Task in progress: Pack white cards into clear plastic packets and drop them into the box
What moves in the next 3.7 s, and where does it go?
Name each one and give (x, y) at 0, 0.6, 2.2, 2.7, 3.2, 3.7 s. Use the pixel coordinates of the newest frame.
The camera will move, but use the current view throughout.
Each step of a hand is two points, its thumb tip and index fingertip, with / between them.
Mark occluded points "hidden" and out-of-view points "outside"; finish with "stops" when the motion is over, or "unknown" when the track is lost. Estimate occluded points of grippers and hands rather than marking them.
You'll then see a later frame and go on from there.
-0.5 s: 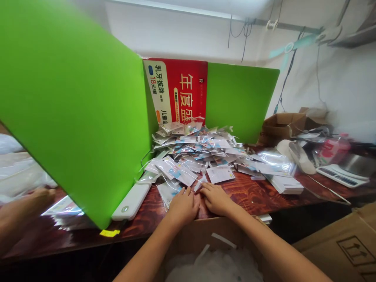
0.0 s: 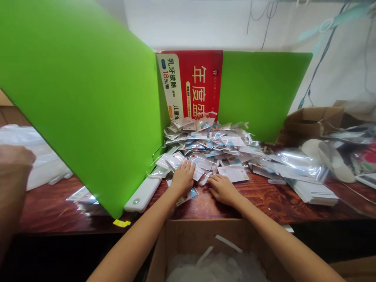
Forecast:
clear plastic packet with card: (196, 172) (205, 168) (235, 190) (220, 188) (229, 193) (222, 187)
left hand: (190, 178)/(194, 164) (194, 173)/(200, 163) (234, 199)/(251, 185) (256, 237)/(273, 226) (214, 197)/(227, 173) (206, 195)/(218, 170)
right hand: (210, 188)/(206, 184) (219, 175)/(216, 174) unknown

